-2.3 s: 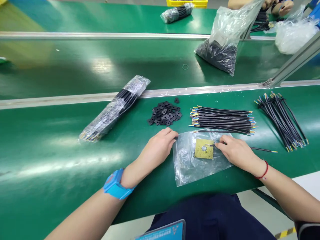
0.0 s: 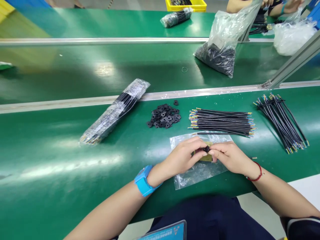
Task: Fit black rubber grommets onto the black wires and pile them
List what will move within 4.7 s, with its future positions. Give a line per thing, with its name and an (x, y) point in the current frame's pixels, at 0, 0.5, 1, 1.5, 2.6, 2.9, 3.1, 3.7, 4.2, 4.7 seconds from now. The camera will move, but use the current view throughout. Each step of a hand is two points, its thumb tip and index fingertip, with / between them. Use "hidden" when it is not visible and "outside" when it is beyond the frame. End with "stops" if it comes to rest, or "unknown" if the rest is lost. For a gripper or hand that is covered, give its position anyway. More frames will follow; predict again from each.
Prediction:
black wire: (226, 153) (286, 120) hidden hidden hidden hidden hidden hidden hidden hidden
black rubber grommet: (207, 149) (270, 102) hidden hidden hidden hidden hidden hidden hidden hidden
black wire: (222, 133) (222, 133) (222, 135) (241, 149) (223, 144) (222, 150) (221, 151) (229, 140) (285, 119) hidden
black rubber grommet: hidden hidden (173, 120) (186, 136) (198, 137) (201, 146) (203, 148) (212, 136) (275, 101) hidden
black rubber grommet: hidden hidden hidden hidden hidden hidden hidden hidden (160, 122) (176, 131)
left hand: (206, 153)/(208, 153) (164, 118)/(165, 115) (174, 123)/(175, 123) (183, 139)/(187, 135) (199, 140)/(196, 138) (199, 147)/(201, 147) (198, 148)/(201, 149) (196, 142)/(197, 129) (162, 126)/(163, 125) (176, 131)/(178, 128)
right hand: (208, 152)/(212, 162) (269, 104)/(268, 105) (214, 133)/(213, 132) (222, 147)/(213, 145) (209, 141)/(205, 140) (208, 149)/(210, 158) (207, 150)/(208, 159) (216, 138)/(214, 137) (278, 101)/(276, 102) (218, 121)/(215, 121)

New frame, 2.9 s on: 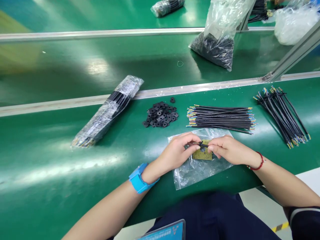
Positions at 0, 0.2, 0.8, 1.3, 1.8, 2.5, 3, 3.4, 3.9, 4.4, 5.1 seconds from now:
black wire: (222, 149) (222, 150) (229, 138) (286, 114) hidden hidden hidden hidden hidden hidden hidden
black rubber grommet: (201, 145) (202, 146) (212, 134) (276, 95) hidden hidden hidden hidden hidden hidden hidden
black wire: hidden hidden hidden hidden (220, 118) (222, 120) (243, 144) (228, 141) (222, 141) (223, 148) (223, 148)
black rubber grommet: hidden hidden hidden (157, 122) (174, 130) (184, 123) (193, 131) (195, 134) (196, 136) (202, 145) (205, 142)
left hand: (198, 146)/(200, 146) (197, 147)/(200, 148) (195, 141)/(195, 127) (159, 125)/(160, 124) (173, 130)/(176, 127) (186, 125)/(186, 123) (194, 132)/(195, 129) (196, 137)/(197, 131) (198, 139)/(196, 135) (202, 148)/(201, 148) (204, 147)/(206, 147)
right hand: (208, 148)/(210, 157) (206, 149)/(208, 157) (216, 136)/(213, 135) (279, 95)/(278, 96) (217, 118)/(215, 118) (217, 120)/(211, 119) (223, 147)/(216, 145) (219, 138)/(210, 136) (209, 140)/(203, 138) (207, 147)/(212, 155) (205, 146)/(207, 153)

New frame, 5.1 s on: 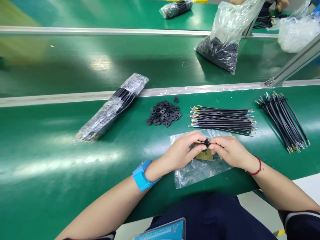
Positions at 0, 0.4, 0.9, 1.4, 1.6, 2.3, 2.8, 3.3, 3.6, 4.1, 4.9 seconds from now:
black wire: (225, 149) (292, 110) hidden hidden hidden hidden hidden hidden hidden hidden hidden
black rubber grommet: (207, 143) (284, 95) hidden hidden hidden hidden hidden hidden hidden hidden hidden
black wire: hidden hidden (224, 126) (229, 134) (240, 149) (230, 144) (224, 148) (224, 147) (224, 150) (290, 121) hidden
black rubber grommet: hidden hidden hidden hidden (171, 119) (196, 135) (202, 142) (206, 142) (206, 145) (279, 99) hidden
left hand: (206, 147)/(207, 147) (169, 116)/(171, 113) (175, 120)/(176, 117) (173, 120)/(176, 119) (172, 120)/(176, 118) (198, 140)/(194, 135) (201, 146)/(201, 143) (205, 146)/(202, 140) (207, 151)/(206, 148) (177, 120)/(177, 120) (182, 126)/(184, 122)
right hand: (207, 146)/(208, 153) (281, 100)/(279, 97) (219, 125)/(216, 124) (217, 137)/(211, 132) (222, 149)/(216, 147) (215, 141)/(209, 140) (209, 146)/(213, 155) (209, 145)/(209, 148) (207, 149)/(210, 158) (278, 100)/(276, 102) (212, 129)/(209, 128)

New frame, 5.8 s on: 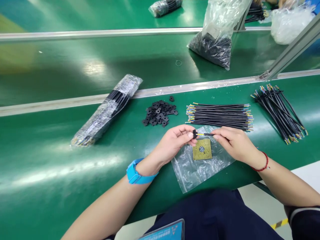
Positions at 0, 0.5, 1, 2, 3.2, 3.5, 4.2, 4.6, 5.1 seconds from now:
black wire: (227, 137) (222, 139) (223, 147) (285, 114) hidden hidden hidden hidden hidden
black rubber grommet: (194, 134) (197, 135) (203, 144) (270, 97) hidden hidden hidden hidden hidden
black wire: hidden hidden hidden hidden (235, 149) (240, 147) (230, 140) (225, 134) (222, 137)
black rubber grommet: hidden hidden hidden hidden hidden (160, 117) (189, 125) (190, 128) (196, 133)
left hand: (196, 134)/(195, 133) (196, 136)/(198, 135) (201, 144)/(207, 145) (163, 120)/(166, 118) (164, 121)/(164, 117) (158, 119)/(165, 115) (188, 127)/(188, 123) (191, 131)/(189, 126) (196, 136)/(195, 134)
right hand: (215, 137)/(210, 137) (208, 139)/(208, 144) (205, 144)/(207, 153) (267, 97)/(269, 96) (219, 147)/(211, 144) (219, 147)/(214, 145) (217, 139)/(210, 136) (212, 133)/(207, 131) (210, 136)/(206, 134)

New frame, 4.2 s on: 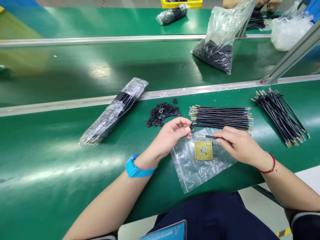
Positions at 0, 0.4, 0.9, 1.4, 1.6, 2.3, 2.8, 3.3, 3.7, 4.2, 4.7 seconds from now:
black wire: (231, 141) (227, 135) (224, 138) (223, 147) (223, 149) (223, 145) (289, 118) hidden hidden hidden hidden
black rubber grommet: (191, 126) (193, 129) (199, 134) (202, 143) (204, 146) (205, 141) (273, 99) hidden hidden hidden hidden
black wire: hidden hidden hidden hidden hidden hidden hidden (220, 125) (240, 143) (231, 140) (229, 137)
black rubber grommet: hidden hidden hidden hidden hidden (165, 124) (166, 126) (182, 127) (180, 130) (198, 133) (197, 134)
left hand: (191, 128)/(190, 124) (194, 132)/(192, 127) (199, 137)/(197, 135) (201, 146)/(201, 147) (202, 148)/(202, 149) (206, 146)/(207, 144) (164, 128)/(167, 125) (180, 134)/(183, 134) (179, 132)/(181, 132) (200, 134)/(198, 133) (200, 136)/(197, 135)
right hand: (219, 140)/(212, 138) (213, 134)/(209, 132) (212, 137)/(208, 136) (209, 144)/(210, 152) (206, 147)/(208, 155) (206, 145)/(212, 155) (272, 101)/(269, 102) (206, 126)/(207, 126) (220, 146)/(213, 144) (220, 138)/(214, 139) (216, 134)/(211, 134)

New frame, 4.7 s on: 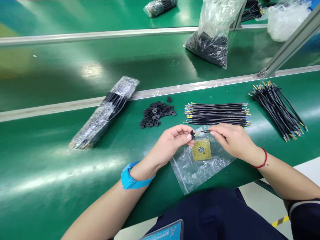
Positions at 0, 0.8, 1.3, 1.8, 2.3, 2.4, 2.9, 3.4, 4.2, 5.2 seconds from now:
black wire: (226, 135) (220, 138) (220, 143) (219, 139) (222, 144) (236, 117) (284, 111) hidden hidden hidden
black rubber grommet: (193, 134) (194, 133) (199, 140) (201, 136) (203, 142) (222, 114) (268, 90) hidden hidden hidden
black wire: hidden hidden hidden hidden hidden hidden hidden (218, 120) (228, 135) (224, 142)
black rubber grommet: hidden hidden hidden hidden hidden hidden hidden (159, 114) (193, 130) (198, 136)
left hand: (195, 136)/(193, 134) (197, 135)/(192, 133) (197, 143)/(200, 141) (200, 143)/(198, 135) (201, 146)/(202, 138) (190, 136)/(191, 122) (157, 119)/(158, 117) (160, 120)/(163, 114) (195, 129)/(195, 127) (197, 138)/(199, 137)
right hand: (212, 132)/(207, 133) (206, 139)/(203, 138) (206, 143)/(207, 151) (205, 140)/(205, 143) (207, 141)/(212, 152) (227, 115)/(227, 123) (266, 93)/(268, 86) (199, 124)/(200, 126) (215, 134)/(208, 136) (208, 141)/(209, 147)

